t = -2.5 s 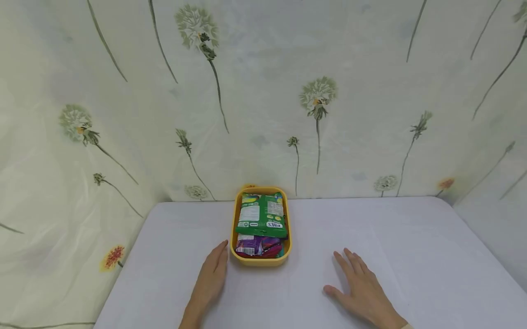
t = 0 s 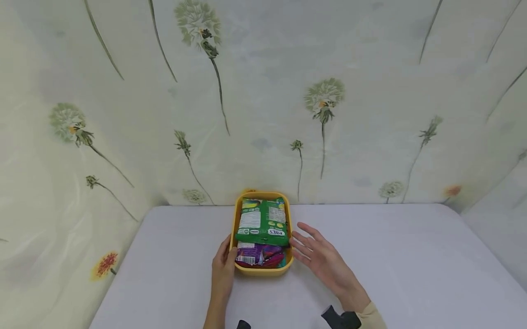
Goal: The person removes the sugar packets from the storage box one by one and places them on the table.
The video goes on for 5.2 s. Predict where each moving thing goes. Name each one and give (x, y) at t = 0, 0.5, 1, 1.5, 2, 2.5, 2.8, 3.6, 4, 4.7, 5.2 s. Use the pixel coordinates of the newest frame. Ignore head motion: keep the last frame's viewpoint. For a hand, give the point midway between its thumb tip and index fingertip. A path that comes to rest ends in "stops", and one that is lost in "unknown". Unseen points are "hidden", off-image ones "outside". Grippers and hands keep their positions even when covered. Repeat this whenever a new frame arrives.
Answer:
green Fox's candy packet: (263, 222) (259, 221) (258, 220) (258, 221) (258, 219) (260, 218) (260, 220) (275, 226) (283, 229) (297, 228) (301, 227)
right hand: (313, 227) (302, 222) (290, 217) (285, 218) (280, 212) (281, 211) (283, 211) (299, 217) (308, 220) (321, 218) (326, 216)

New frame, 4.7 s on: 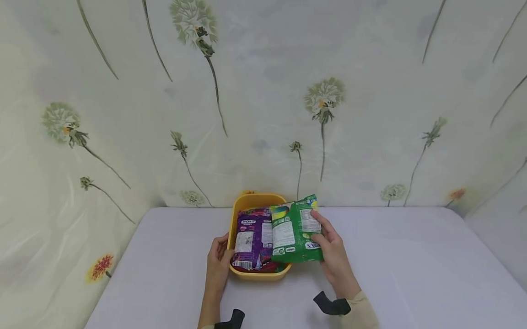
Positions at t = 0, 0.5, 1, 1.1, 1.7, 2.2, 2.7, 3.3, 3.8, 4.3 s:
green Fox's candy packet: (296, 231) (301, 230) (303, 229) (303, 229) (311, 227) (316, 226) (321, 226) (319, 231) stops
right hand: (321, 221) (325, 219) (328, 218) (329, 218) (336, 218) (342, 218) (346, 218) (342, 222) (339, 223) (340, 226)

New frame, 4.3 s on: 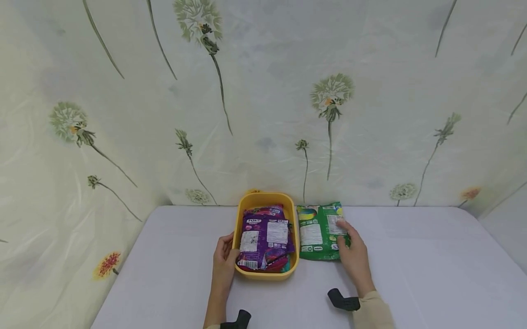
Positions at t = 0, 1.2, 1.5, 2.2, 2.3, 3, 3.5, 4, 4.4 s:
right hand: (347, 227) (347, 233) (347, 232) (350, 225) (352, 224) (359, 222) (349, 215) (328, 216) (318, 220)

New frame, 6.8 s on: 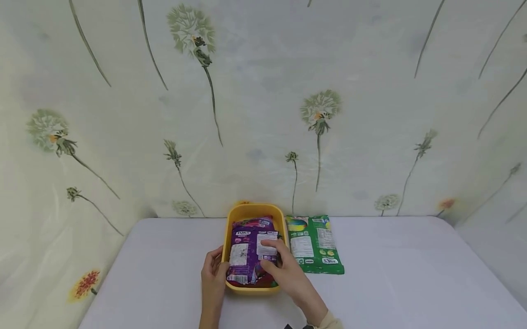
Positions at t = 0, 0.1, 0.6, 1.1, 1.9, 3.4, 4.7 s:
purple Fox's candy packet: (254, 255) (254, 255) (252, 252) (252, 252) (253, 252) (258, 248) (271, 247)
right hand: (272, 247) (272, 247) (270, 247) (271, 249) (268, 250) (278, 244) (296, 238)

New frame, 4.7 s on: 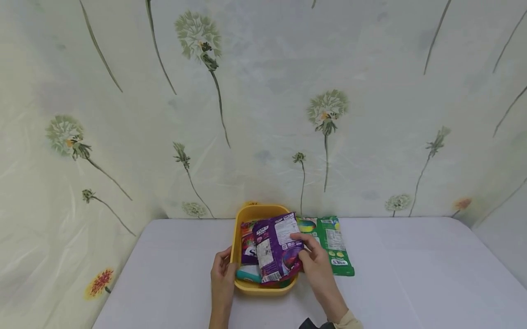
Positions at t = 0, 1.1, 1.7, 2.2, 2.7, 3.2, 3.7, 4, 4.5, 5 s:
purple Fox's candy packet: (279, 248) (295, 241) (300, 240) (305, 238) (311, 237) (322, 235) (329, 235) (333, 235) (339, 235) (346, 235)
right hand: (304, 239) (323, 234) (329, 232) (333, 229) (339, 229) (351, 227) (357, 227) (361, 227) (367, 227) (374, 228)

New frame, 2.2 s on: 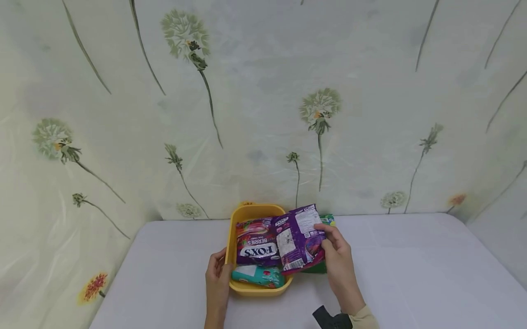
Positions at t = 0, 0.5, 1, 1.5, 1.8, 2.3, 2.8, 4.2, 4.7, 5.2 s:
purple Fox's candy packet: (300, 239) (306, 237) (317, 235) (324, 235) (328, 235) (334, 234) (341, 235) (355, 237) (358, 239) (362, 240)
right hand: (328, 229) (334, 228) (345, 227) (352, 226) (356, 226) (362, 226) (369, 227) (383, 231) (389, 233) (393, 235)

